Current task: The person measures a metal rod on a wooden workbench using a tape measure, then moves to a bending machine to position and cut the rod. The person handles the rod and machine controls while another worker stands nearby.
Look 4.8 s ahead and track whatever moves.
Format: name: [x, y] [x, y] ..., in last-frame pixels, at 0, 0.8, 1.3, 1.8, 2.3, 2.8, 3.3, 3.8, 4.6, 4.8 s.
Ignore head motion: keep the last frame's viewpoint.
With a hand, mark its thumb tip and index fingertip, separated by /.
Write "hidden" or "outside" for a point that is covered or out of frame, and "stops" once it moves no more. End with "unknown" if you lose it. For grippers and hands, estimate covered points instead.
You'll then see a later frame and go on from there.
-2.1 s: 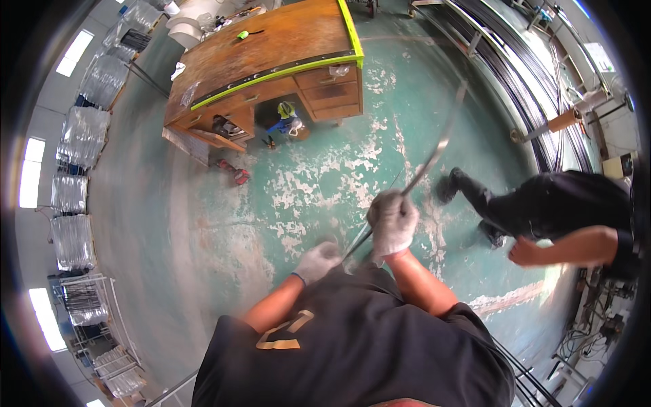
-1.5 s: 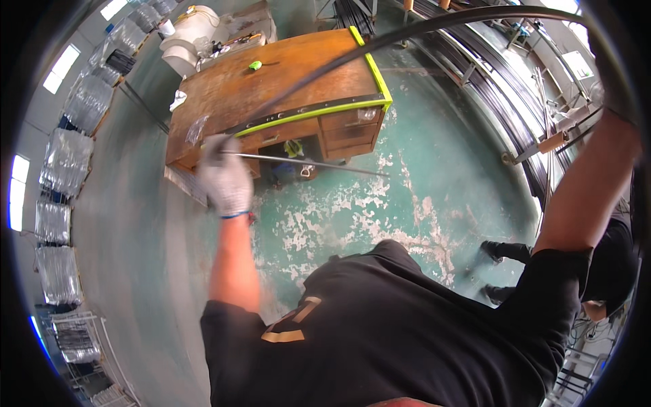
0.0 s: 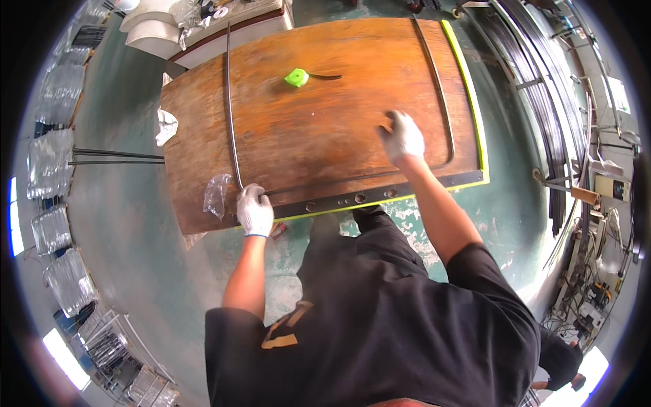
U-shaped metal rod: [346, 179] [372, 180] [372, 180] [372, 180] [362, 180] [359, 177] [358, 184] [372, 189] [380, 193] [381, 194]
green tape measure: [297, 77] [322, 180] [360, 181] [279, 187] [239, 192] [237, 185] [218, 191] [224, 190] [241, 192] [242, 192]
left hand: [262, 195]/[261, 191] [323, 188]/[322, 157] [361, 180]/[367, 164] [276, 194]/[271, 191] [242, 196]/[237, 196] [241, 190]/[236, 188] [230, 189]/[227, 188] [227, 186]/[223, 190] [224, 182]/[222, 182] [224, 182]/[222, 182]
right hand: [380, 126]/[387, 112] [317, 167]/[317, 173] [357, 170]/[359, 173] [488, 146]/[479, 152] [455, 148]/[454, 152] [453, 147]/[455, 151] [463, 150]/[467, 154] [476, 152]/[481, 157] [485, 153]/[485, 164] [484, 152]/[484, 162]

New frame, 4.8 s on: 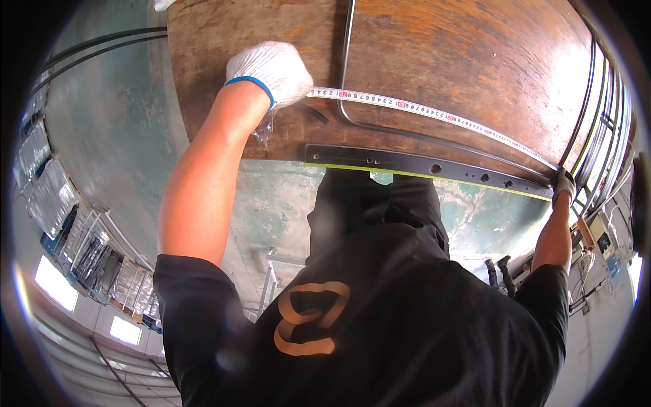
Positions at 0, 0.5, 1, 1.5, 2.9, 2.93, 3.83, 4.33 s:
green tape measure: [289, 85] [288, 86] [280, 84] [283, 81] [280, 83] [279, 84] [270, 88] [280, 86]
left hand: [293, 82]/[283, 79] [293, 83]/[283, 78] [293, 88]/[281, 81] [288, 80]/[280, 80] [280, 89]/[271, 86] [280, 89]/[271, 86] [295, 93]/[278, 92] [309, 83]/[283, 85]

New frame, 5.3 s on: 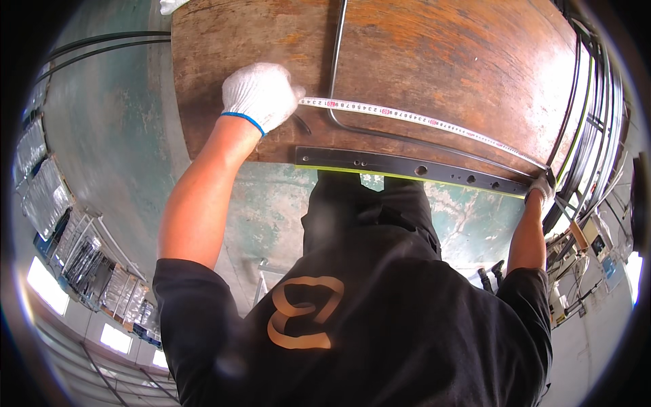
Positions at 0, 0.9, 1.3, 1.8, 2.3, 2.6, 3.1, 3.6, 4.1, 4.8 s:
U-shaped metal rod: [450, 148] [453, 145] [434, 144] [468, 142] [508, 164] [500, 159] [496, 160] [492, 158] [489, 156] [485, 154]
green tape measure: [281, 97] [285, 92] [264, 93] [297, 143] [308, 143] [290, 121] [281, 110] [290, 121] [303, 118] [301, 120]
left hand: [300, 90]/[280, 93] [298, 86]/[279, 89] [293, 100]/[270, 98] [322, 140]/[313, 142] [336, 136]/[328, 139] [320, 115]/[309, 117] [313, 107]/[300, 107] [317, 117]/[307, 119] [327, 117]/[314, 119] [326, 118]/[312, 120]
right hand: [544, 170]/[547, 168] [545, 164]/[546, 164] [541, 167]/[544, 163] [555, 156]/[559, 158] [503, 166]/[517, 164] [499, 160]/[514, 161] stops

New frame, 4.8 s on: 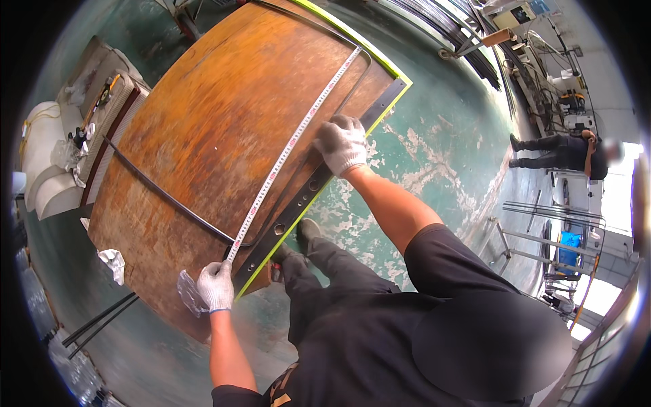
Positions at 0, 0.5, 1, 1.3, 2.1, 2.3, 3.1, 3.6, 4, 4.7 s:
U-shaped metal rod: [310, 156] [308, 163] [314, 153] [316, 155] [319, 156] [318, 156] [328, 158] stops
right hand: [319, 142]/[325, 128] [321, 139]/[326, 129] [328, 135]/[331, 121] [330, 134]/[332, 120] [331, 135]/[334, 120] stops

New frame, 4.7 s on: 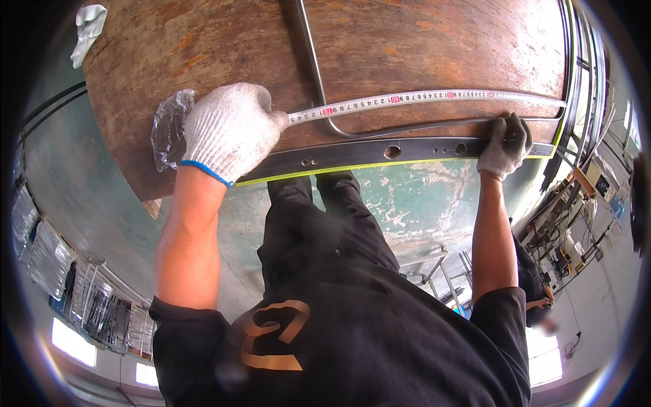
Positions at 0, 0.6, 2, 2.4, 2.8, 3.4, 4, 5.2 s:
U-shaped metal rod: [464, 121] [463, 121] [446, 111] [442, 112] [442, 112] [435, 104] [428, 103] [423, 95]
green tape measure: [258, 121] [258, 121] [337, 192] [435, 182] [490, 172] [534, 165] [543, 170] [545, 149]
left hand: [280, 116]/[260, 121] [279, 116]/[259, 120] [352, 152]/[350, 160] [437, 139]/[445, 133] [500, 133]/[504, 135] [442, 118]/[436, 110] [435, 115]/[433, 109] [429, 115]/[431, 100]
right hand: [499, 120]/[512, 115] [499, 120]/[512, 116] [436, 105]/[450, 98] [471, 167]/[451, 139] [511, 151]/[497, 139] [532, 143]/[527, 150] [539, 148]/[536, 157] [535, 129]/[534, 134]

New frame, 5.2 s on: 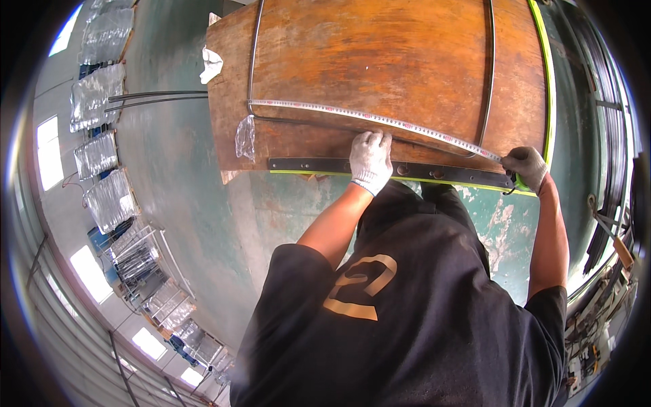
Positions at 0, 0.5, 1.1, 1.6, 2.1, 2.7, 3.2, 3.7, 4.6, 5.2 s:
U-shaped metal rod: [366, 131] [370, 133] [377, 136] [376, 138] [376, 139] [373, 137] [392, 132] [408, 151] [407, 150] [425, 153]
green tape measure: [520, 180] [513, 176] [491, 161] [486, 159] [486, 158] [456, 189] [441, 220] [448, 230] [511, 254] [522, 358]
left hand: [388, 149]/[388, 138] [386, 148]/[386, 138] [379, 145]/[380, 136] [377, 146]/[378, 138] [376, 145]/[379, 137] [377, 145]/[377, 138] [394, 130]/[395, 126] [405, 145]/[407, 142] [414, 157]/[416, 156] [432, 176]/[433, 174]
right hand: [503, 160]/[506, 167] [500, 159]/[507, 168] [496, 151]/[502, 155] [496, 148]/[500, 154] [495, 147]/[501, 155] [474, 167]/[475, 170] [456, 214]/[459, 214] [477, 247]/[469, 241] [527, 307]/[529, 299] [478, 261]/[477, 258]

